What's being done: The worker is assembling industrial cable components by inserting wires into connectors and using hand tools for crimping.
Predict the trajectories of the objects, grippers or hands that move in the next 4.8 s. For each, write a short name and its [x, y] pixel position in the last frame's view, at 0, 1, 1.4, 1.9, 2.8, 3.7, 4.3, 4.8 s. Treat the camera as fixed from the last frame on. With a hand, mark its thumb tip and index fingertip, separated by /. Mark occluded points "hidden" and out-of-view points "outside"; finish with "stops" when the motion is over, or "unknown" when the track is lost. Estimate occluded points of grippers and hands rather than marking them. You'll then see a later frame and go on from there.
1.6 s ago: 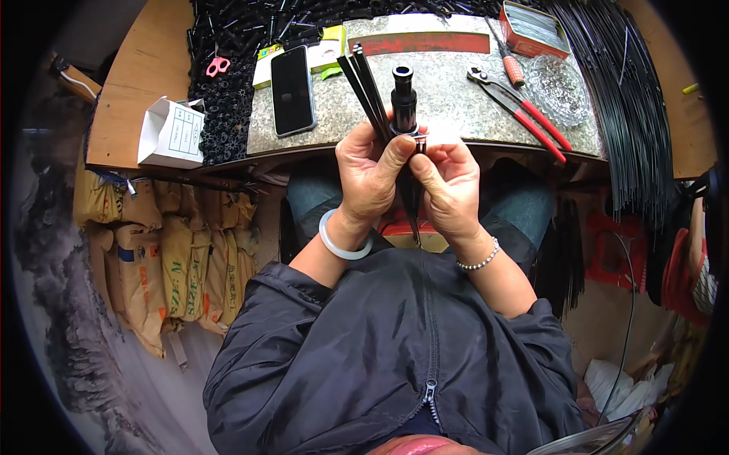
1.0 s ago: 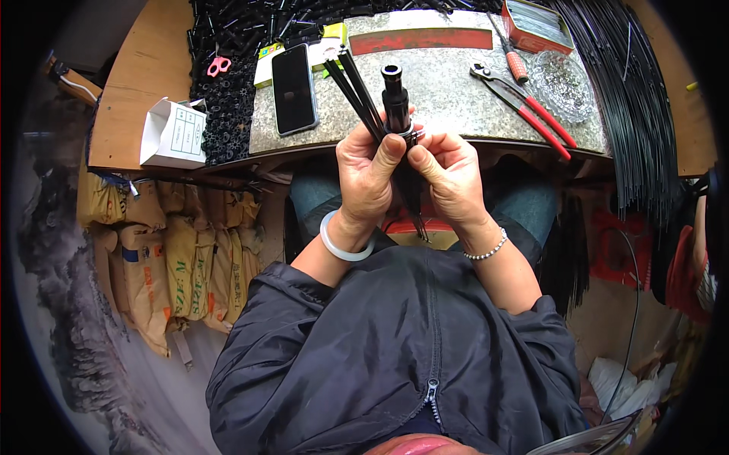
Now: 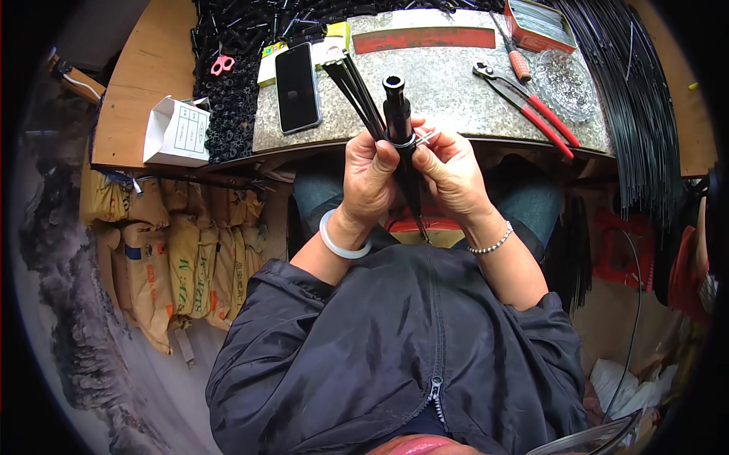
bundle of black ribs with tubular connector: [394, 139] [375, 115] [391, 132] [386, 153] [349, 139] [363, 114] [360, 145] [368, 156]
red-handled pincers: [523, 106] [523, 106] [523, 106] [523, 106] [517, 101] [469, 162] [433, 222] [435, 210]
left hand: [384, 152]/[413, 117] [343, 116]/[400, 84] [443, 144]/[454, 134] [435, 145]/[439, 110] [401, 123]/[414, 108] [393, 96]/[399, 80] [402, 127]/[415, 102] [406, 139]/[419, 115]
right hand: [418, 151]/[411, 144] [387, 178]/[399, 153] [396, 196]/[411, 180] [401, 174]/[420, 147] [537, 131]/[551, 126] [512, 214]/[519, 170] [481, 315]/[464, 272] [471, 268]/[464, 212]

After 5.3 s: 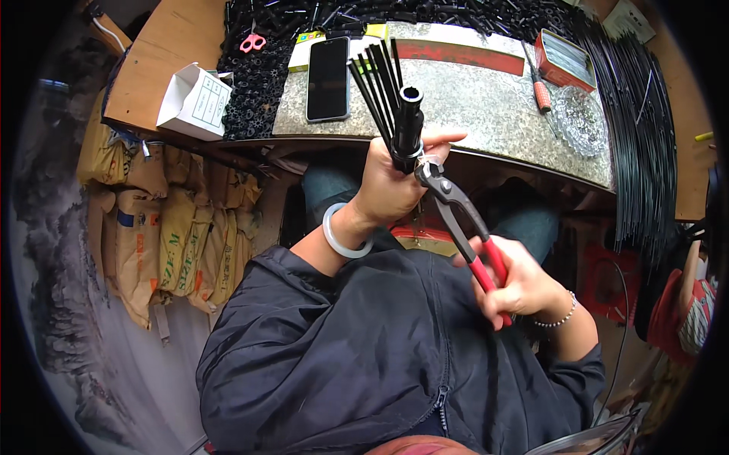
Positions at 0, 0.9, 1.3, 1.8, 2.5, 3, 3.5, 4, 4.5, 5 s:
bundle of black ribs with tubular connector: [404, 157] [410, 158] [414, 151] [396, 140] [415, 142] [417, 156] [418, 156] [418, 154] [401, 145] [421, 156]
red-handled pincers: [465, 230] [488, 201] [526, 152] [508, 153] [505, 179] [479, 232] [485, 203] [472, 200] [523, 151] [558, 100]
left hand: [445, 155]/[459, 139] [441, 149]/[463, 129] [458, 137]/[464, 130] [438, 126]/[448, 131] [451, 133]/[463, 134] [463, 147]/[470, 146] [463, 147]/[472, 141] [460, 148]/[469, 140] [448, 139]/[458, 131] [462, 146]/[472, 134]
right hand: [477, 298]/[465, 249] [504, 237]/[518, 233] [484, 216]/[497, 195] [505, 201]/[510, 182] [531, 213]/[548, 208] [492, 316]/[489, 261] [493, 256]/[501, 213] [487, 245]/[476, 199] [516, 186]/[524, 194] [581, 123]/[580, 113]

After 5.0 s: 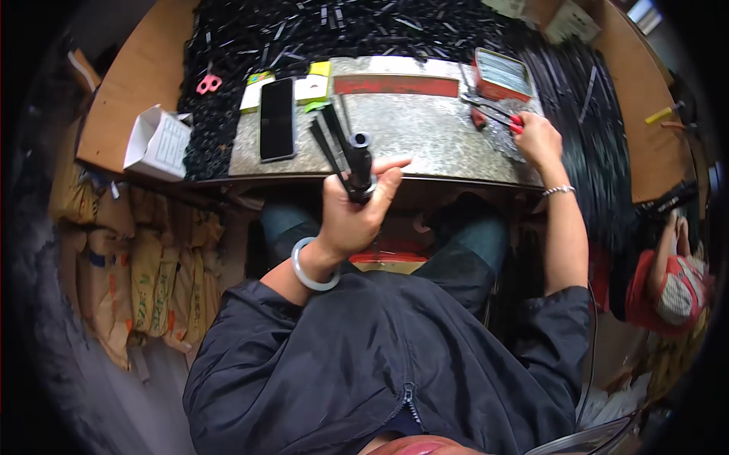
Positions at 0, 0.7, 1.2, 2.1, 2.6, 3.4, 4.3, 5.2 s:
bundle of black ribs with tubular connector: [359, 187] [389, 201] [385, 208] [382, 202] [379, 195] [353, 182] [350, 181] [284, 159]
red-handled pincers: [497, 114] [506, 150] [416, 233] [383, 275] [389, 262] [420, 217] [418, 214] [445, 142]
left hand: [395, 173]/[404, 160] [422, 189]/[432, 167] [426, 197]/[433, 174] [425, 208]/[426, 163] [418, 198]/[417, 158] [388, 168]/[399, 157] [387, 164]/[398, 159] [309, 121]/[334, 107]
right hand: [522, 132]/[520, 122] [463, 166]/[455, 168] [438, 176]/[444, 168] [395, 216]/[407, 194] [392, 199]/[405, 181] [431, 252]/[427, 237] [431, 249]/[430, 239] [461, 165]/[466, 140]

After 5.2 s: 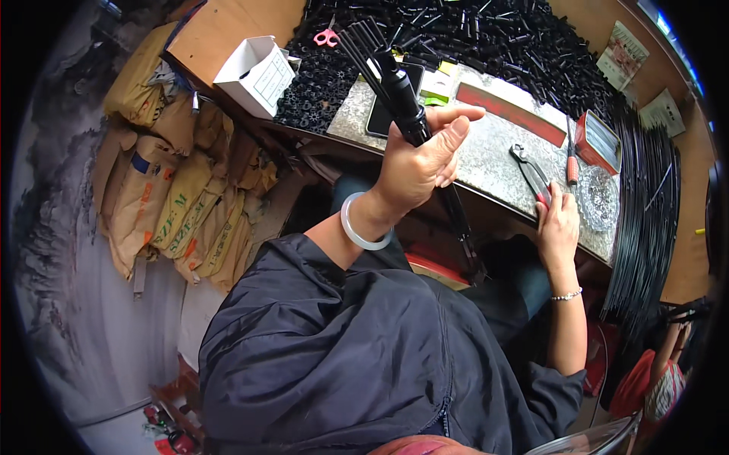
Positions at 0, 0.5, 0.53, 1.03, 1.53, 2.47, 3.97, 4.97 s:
bundle of black ribs with tubular connector: [419, 141] [495, 250] [500, 258] [484, 264] [497, 239] [520, 242] [518, 243] [522, 250]
left hand: [462, 118]/[480, 114] [448, 185]/[469, 218] [455, 196]/[478, 226] [320, 116]/[313, 106] [361, 86]/[368, 74] [556, 203]/[572, 184] [542, 225]/[558, 197] [548, 215]/[575, 187]
right hand: [542, 207]/[553, 187] [562, 324]/[576, 255] [575, 334]/[577, 272] [479, 253]/[491, 256] [481, 241]/[481, 239] [516, 235]/[529, 219] [532, 234]/[528, 223] [531, 231]/[534, 226]

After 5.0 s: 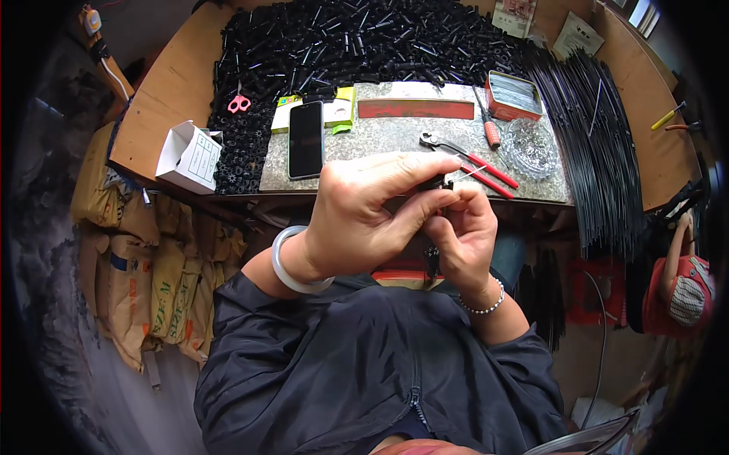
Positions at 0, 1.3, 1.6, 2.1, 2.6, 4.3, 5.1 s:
bundle of black ribs with tubular connector: [433, 233] [411, 200] [408, 209] [358, 203] [361, 185] [390, 207] [402, 202]
red-handled pincers: [469, 163] [469, 163] [469, 163] [469, 163] [463, 170] [446, 256] [448, 235]
small round black plastic cap: [434, 183] [410, 173] [406, 192] [354, 187] [360, 171] [392, 195] [403, 190]
left hand: [436, 194]/[450, 156] [437, 180]/[430, 111] [444, 198]/[452, 193] [387, 168]/[400, 157] [385, 155]/[401, 150] [418, 183]/[429, 171] [425, 178]/[436, 169]
right hand: [433, 214]/[438, 207] [402, 204]/[408, 187] [401, 225]/[398, 205] [432, 209]/[442, 204] [479, 203]/[486, 190] [457, 313]/[438, 278] [451, 256]/[462, 274]

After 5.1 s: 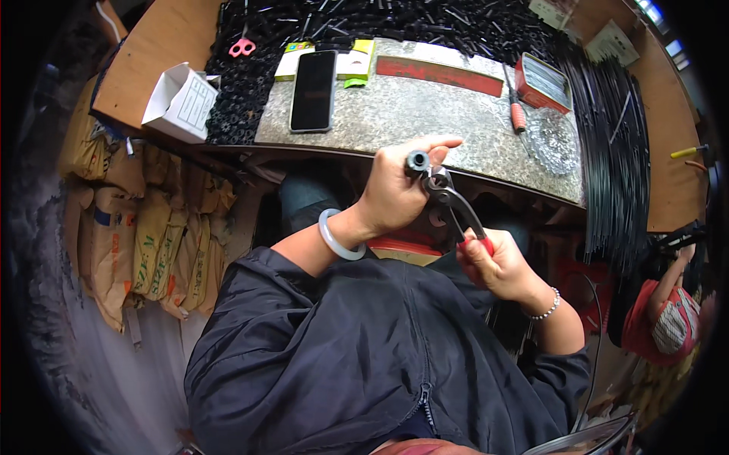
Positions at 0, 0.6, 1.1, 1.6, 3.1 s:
bundle of black ribs with tubular connector: [415, 175] [417, 180] [420, 184] [431, 198] [420, 184]
red-handled pincers: [460, 218] [540, 128] [585, 142] [456, 226] [483, 145]
small round black plastic cap: [418, 162] [421, 167] [423, 171] [435, 184] [423, 170]
right hand: [460, 242]/[468, 262] [548, 145]/[558, 144] [544, 138]/[530, 142] [479, 168]/[491, 155] [440, 178]/[458, 149]

